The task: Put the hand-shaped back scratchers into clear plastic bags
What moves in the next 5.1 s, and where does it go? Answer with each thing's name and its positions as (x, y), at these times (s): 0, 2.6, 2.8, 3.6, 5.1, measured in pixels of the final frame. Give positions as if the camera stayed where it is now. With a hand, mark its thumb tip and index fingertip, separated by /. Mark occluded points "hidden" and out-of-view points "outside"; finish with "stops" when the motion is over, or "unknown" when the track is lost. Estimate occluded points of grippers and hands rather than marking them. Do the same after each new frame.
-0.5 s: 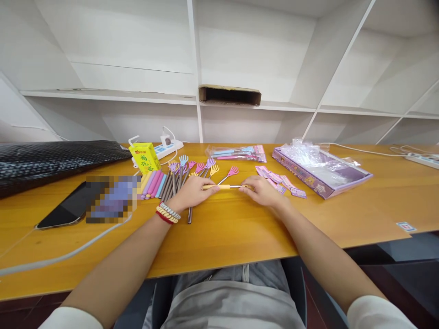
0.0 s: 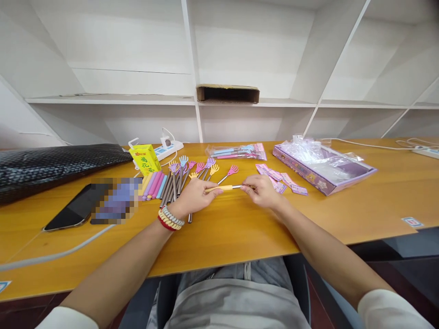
yellow hand-shaped telescopic back scratcher: (230, 187) (231, 164) (222, 168) (219, 175) (219, 168)
left hand: (222, 191)/(219, 197) (170, 169)/(171, 169) (188, 173)/(189, 174) (218, 177)/(210, 179) (200, 171)/(189, 177)
right hand: (242, 189)/(242, 192) (324, 154)/(318, 157) (287, 156)/(283, 160) (257, 159)/(255, 164) (286, 152)/(281, 156)

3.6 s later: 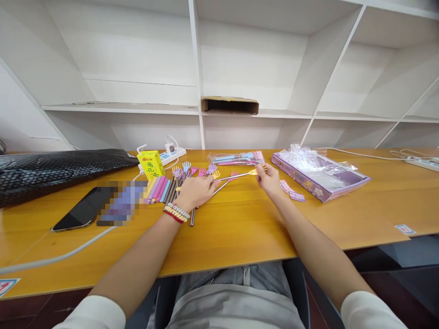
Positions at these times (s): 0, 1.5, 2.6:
yellow hand-shaped telescopic back scratcher: (221, 180) (221, 174) (225, 208)
left hand: (220, 182)/(212, 184) (204, 177)/(192, 182) (231, 208)/(227, 205)
right hand: (257, 166)/(255, 170) (283, 160)/(279, 164) (244, 186)/(243, 186)

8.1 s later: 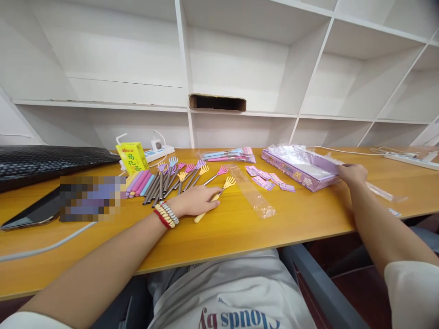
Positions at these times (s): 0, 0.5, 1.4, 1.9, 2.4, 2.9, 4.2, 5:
yellow hand-shaped telescopic back scratcher: (215, 198) (217, 199) (215, 197) (214, 198) (216, 196) (217, 188) (215, 200) (216, 199)
clear plastic bag: (367, 185) hidden hidden (236, 156) (226, 164) (233, 165) (233, 174) (235, 174)
left hand: (219, 203)/(223, 194) (220, 203)/(222, 195) (218, 200)/(222, 191) (217, 201)/(222, 191) (217, 199)/(224, 188) (218, 195)/(217, 193) (220, 201)/(218, 201) (220, 201)/(217, 203)

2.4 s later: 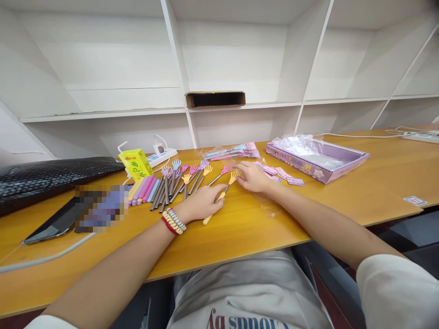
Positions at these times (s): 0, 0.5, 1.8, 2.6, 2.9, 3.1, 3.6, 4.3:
clear plastic bag: (230, 162) (237, 163) (238, 171) (240, 171) (250, 138) (263, 132) (239, 168) (241, 175)
left hand: (223, 199)/(229, 187) (223, 195)/(222, 193) (226, 200)/(225, 201) stops
right hand: (239, 177)/(231, 168) (241, 175)/(236, 166) (238, 185)/(234, 182) (239, 182)/(235, 179) (246, 163)/(242, 148) (250, 157)/(252, 143) (253, 157)/(255, 152) (253, 173)/(248, 169)

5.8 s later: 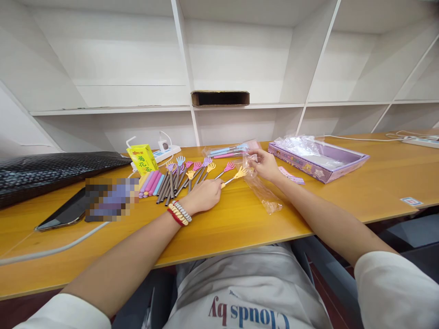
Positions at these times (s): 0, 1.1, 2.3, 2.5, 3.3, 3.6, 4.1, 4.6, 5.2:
yellow hand-shaped telescopic back scratcher: (222, 186) (224, 181) (218, 177) (218, 176) (220, 177) (220, 177) (221, 178) (227, 182) (225, 182)
clear plastic bag: (254, 168) (254, 160) (251, 160) (251, 159) (265, 144) (271, 138) (272, 158) (259, 153) (249, 146)

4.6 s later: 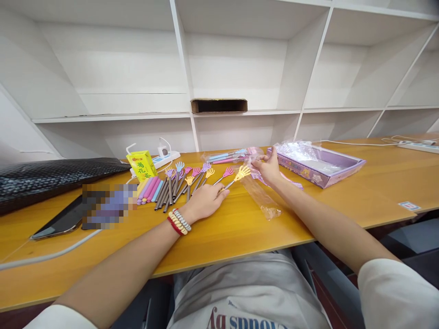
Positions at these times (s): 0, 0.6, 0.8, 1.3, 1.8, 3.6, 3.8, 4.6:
yellow hand-shaped telescopic back scratcher: (226, 188) (224, 188) (223, 190) (223, 188) (223, 186) (231, 183) (239, 177) (242, 173)
clear plastic bag: (257, 159) (247, 152) (251, 153) (263, 159) hidden (266, 176) (274, 167) (252, 159)
left hand: (228, 191)/(223, 195) (227, 191)/(221, 195) (227, 192)/(221, 195) (226, 190)/(219, 195) (225, 189)/(219, 194) (228, 192)/(227, 188) (229, 196)/(227, 194) (231, 197)/(236, 186)
right hand: (253, 162)/(267, 145) (246, 161)/(249, 162) unknown

